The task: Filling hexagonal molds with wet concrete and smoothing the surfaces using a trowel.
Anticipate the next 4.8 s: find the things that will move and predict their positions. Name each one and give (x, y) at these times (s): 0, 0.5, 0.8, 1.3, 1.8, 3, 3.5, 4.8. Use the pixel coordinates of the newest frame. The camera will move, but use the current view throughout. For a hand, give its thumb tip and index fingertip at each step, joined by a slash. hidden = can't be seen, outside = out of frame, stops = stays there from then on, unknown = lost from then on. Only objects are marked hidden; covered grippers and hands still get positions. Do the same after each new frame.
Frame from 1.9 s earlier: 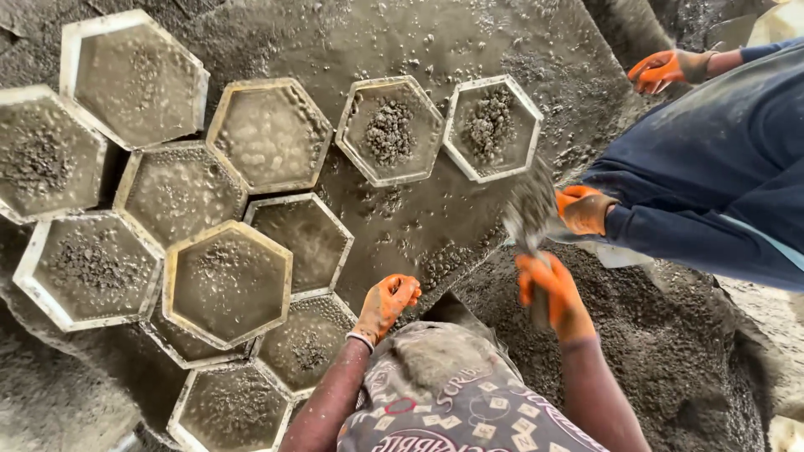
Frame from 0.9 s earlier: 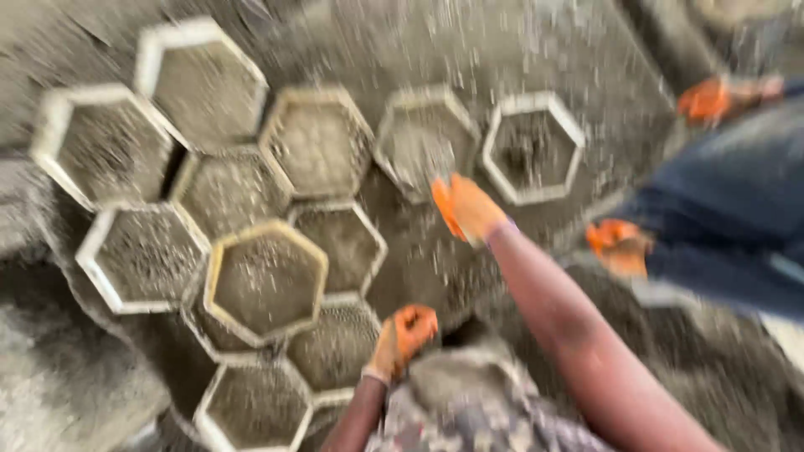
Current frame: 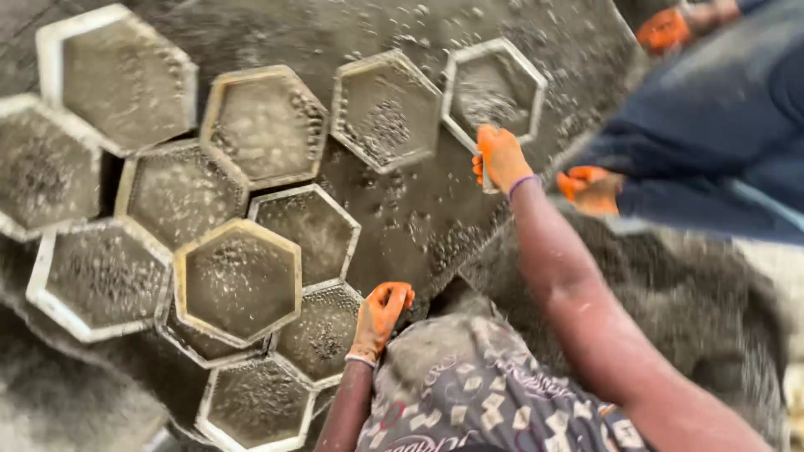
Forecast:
metal trowel: (485, 103) (477, 116) (481, 126) (482, 53) (471, 51) (460, 220) (471, 239) (315, 272)
beige hexagonal mold: (386, 110) (386, 110) (386, 110) (386, 110) (364, 125) (360, 124) (496, 81) (496, 81)
left hand: (400, 293)/(407, 296) (389, 294)/(395, 295) (387, 290)/(393, 290) (340, 183)/(344, 181) (359, 173)/(350, 181) (338, 157)/(311, 153) (424, 162)/(412, 151) (166, 411)/(154, 414)
right hand: (483, 136)/(481, 150) (487, 143)/(484, 162) (491, 167)/(489, 177) (505, 105)/(514, 92) (490, 121)/(495, 105) (470, 270)/(472, 280) (485, 298)/(482, 293) (357, 321)/(359, 315)

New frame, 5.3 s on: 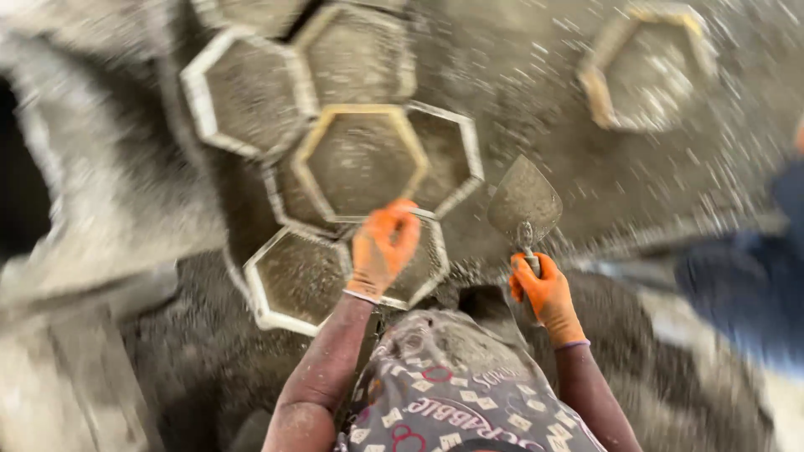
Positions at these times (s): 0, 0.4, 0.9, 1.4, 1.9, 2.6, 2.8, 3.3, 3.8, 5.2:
metal trowel: (524, 205) (577, 345) outside outside outside (588, 265) (588, 212) (519, 169) (499, 176) (643, 189)
yellow hexagonal mold: (359, 162) (359, 162) (359, 162) (359, 162) (359, 162) (359, 162) (359, 162) (359, 162) (497, 169) (611, 230)
left hand: (411, 222)/(409, 211) (509, 337)/(510, 330) (415, 381)/(413, 374) (366, 355)/(370, 352) (470, 374)/(465, 370) (494, 350)/(494, 339) (442, 321)/(443, 311) (440, 234)/(432, 222) (447, 173)/(438, 165) (566, 216)/(556, 213)
right hand: (518, 262)/(515, 259) (547, 369)/(540, 371) outside outside outside (596, 313)/(601, 316) (580, 266)/(591, 262) (542, 208)/(550, 199) (520, 211)/(522, 218) (628, 239)/(626, 235)

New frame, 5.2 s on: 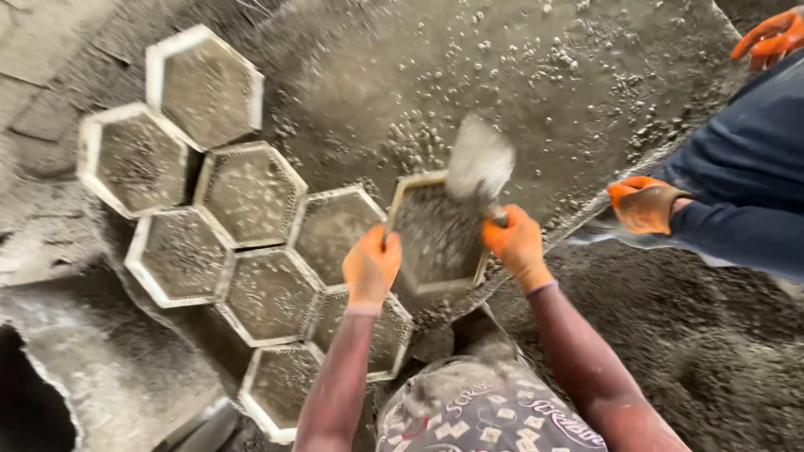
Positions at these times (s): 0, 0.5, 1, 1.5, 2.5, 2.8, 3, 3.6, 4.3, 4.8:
metal trowel: (480, 163) (469, 188) (471, 186) (475, 202) (471, 185) (548, 113) (607, 43) (502, 224) (485, 123) (454, 133)
yellow hexagonal mold: (440, 232) (471, 188) (466, 192) (466, 192) (466, 192) (500, 113) (576, 9) (576, 9) (576, 9) hidden
white hexagonal mold: (338, 235) (338, 235) (338, 235) (338, 235) (338, 235) (338, 235) (338, 235) (318, 241) (343, 98) (398, 74)
left hand: (392, 234)/(389, 232) (417, 186)/(412, 176) (429, 284)/(423, 272) (415, 336)/(409, 322) (429, 235)/(418, 227) (496, 178)/(495, 182) (529, 153)/(519, 148) (377, 222)/(365, 231) (401, 94)/(391, 75) (403, 152)/(395, 128)
right hand: (486, 224)/(488, 218) (497, 220)/(509, 213) (499, 225)/(515, 222) (496, 239)/(507, 233) (460, 229)/(465, 232) (519, 164)/(526, 158) (569, 109)/(579, 104) (506, 283)/(512, 280) (502, 181)/(520, 160) (482, 183)/(487, 153)

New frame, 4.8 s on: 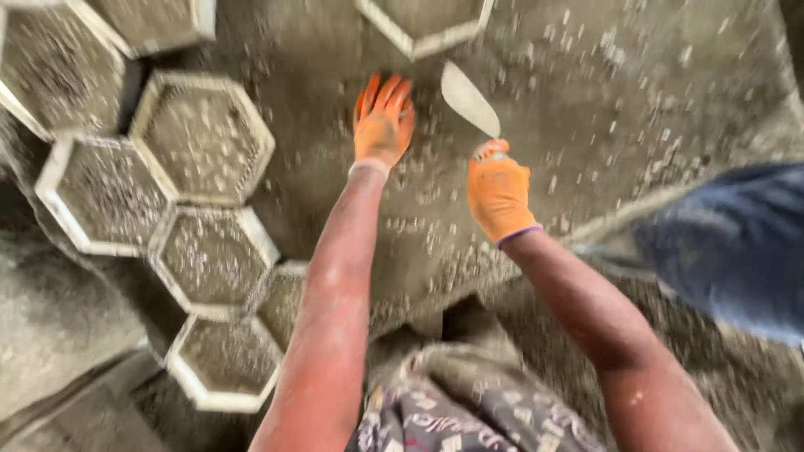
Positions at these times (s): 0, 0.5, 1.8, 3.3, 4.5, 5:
metal trowel: (471, 103) (451, 161) (483, 8) (550, 146) (615, 126) (504, 234)
cream hexagonal mold: (201, 138) (201, 138) (201, 138) (201, 138) (201, 138) (226, 129)
left hand: (406, 109)/(403, 78) (405, 164)/(403, 149) (360, 201)/(346, 185) (439, 227)/(429, 202) (299, 192)/(269, 185) (297, 142)/(288, 140)
right hand: (488, 167)/(502, 135) (491, 227)/(495, 209) (476, 81)/(497, 68) (556, 223)/(547, 213) (616, 166)/(601, 186) (516, 282)/(505, 288)

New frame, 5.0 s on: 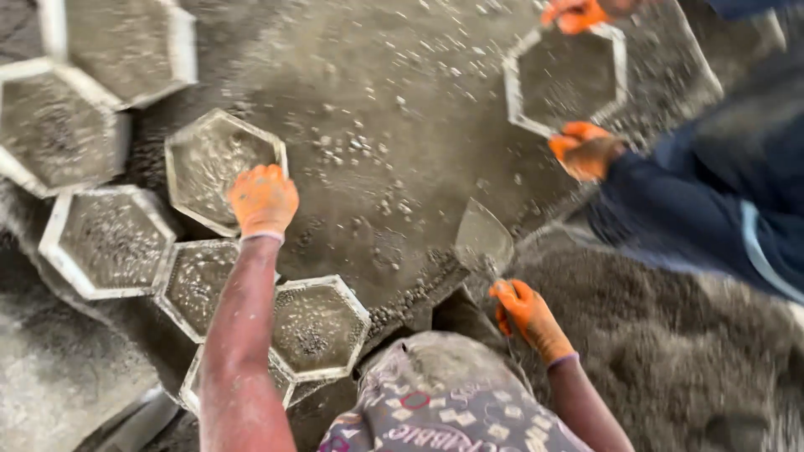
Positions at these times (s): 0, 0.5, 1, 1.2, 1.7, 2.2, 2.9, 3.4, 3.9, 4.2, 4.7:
metal trowel: (484, 242) (530, 230) (464, 236) (449, 229) (425, 220) (484, 198) (489, 168) (445, 216) (462, 187) (505, 191) (517, 205)
cream hexagonal mold: (226, 171) (497, 109) (409, 148) (409, 148) (409, 148) (409, 148) (409, 148) hidden hidden hidden hidden
white hexagonal mold: (314, 328) (314, 328) (314, 328) (314, 328) (349, 302) (409, 203) outside stops
white hexagonal mold: (209, 289) (209, 289) (209, 289) (209, 289) (209, 289) (209, 289) (209, 289) (255, 242) outside outside outside
white hexagonal mold: (119, 44) (119, 44) (119, 44) (119, 44) (119, 44) (119, 44) (119, 44) (119, 44) (119, 44) (119, 44) (194, 37)
left hand: (288, 180)/(281, 180) (541, 151)/(538, 153) (365, 344)/(355, 337) (352, 354)/(340, 352) (355, 335)/(355, 345) (395, 230)/(386, 234) (282, 211)/(254, 214) (234, 271)/(232, 274) (370, 51)/(359, 32) (225, 40)/(201, 38) (253, 61)/(240, 50)
right hand: (501, 285)/(493, 294) (537, 277)/(526, 284) (489, 277)/(494, 285) (469, 277)/(475, 280) (449, 269)/(451, 270) (508, 253)/(503, 249) (515, 218)/(508, 219) (471, 258)/(467, 258) (488, 244)/(483, 243) (525, 235)/(522, 235) (539, 250)/(538, 246)

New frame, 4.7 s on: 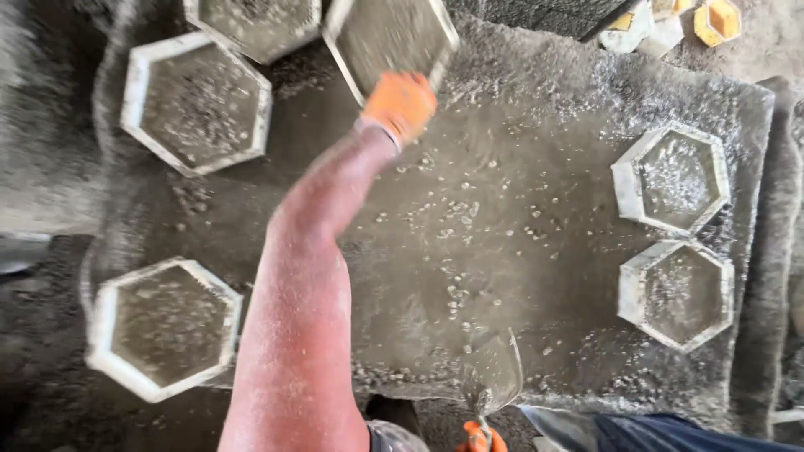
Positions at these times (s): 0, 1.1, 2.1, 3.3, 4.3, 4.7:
metal trowel: (490, 373) (481, 334) (529, 312) (496, 435) outside outside
white hexagonal mold: (391, 44) (479, 256) stops
white hexagonal mold: (196, 103) (301, 258) (329, 276) stops
white hexagonal mold: (255, 19) (255, 19) hidden outside stops
left hand: (414, 99)/(412, 79) (327, 302)/(331, 295) unknown
right hand: (477, 430)/(478, 423) (474, 409)/(467, 394) (495, 371)/(492, 360) outside outside outside

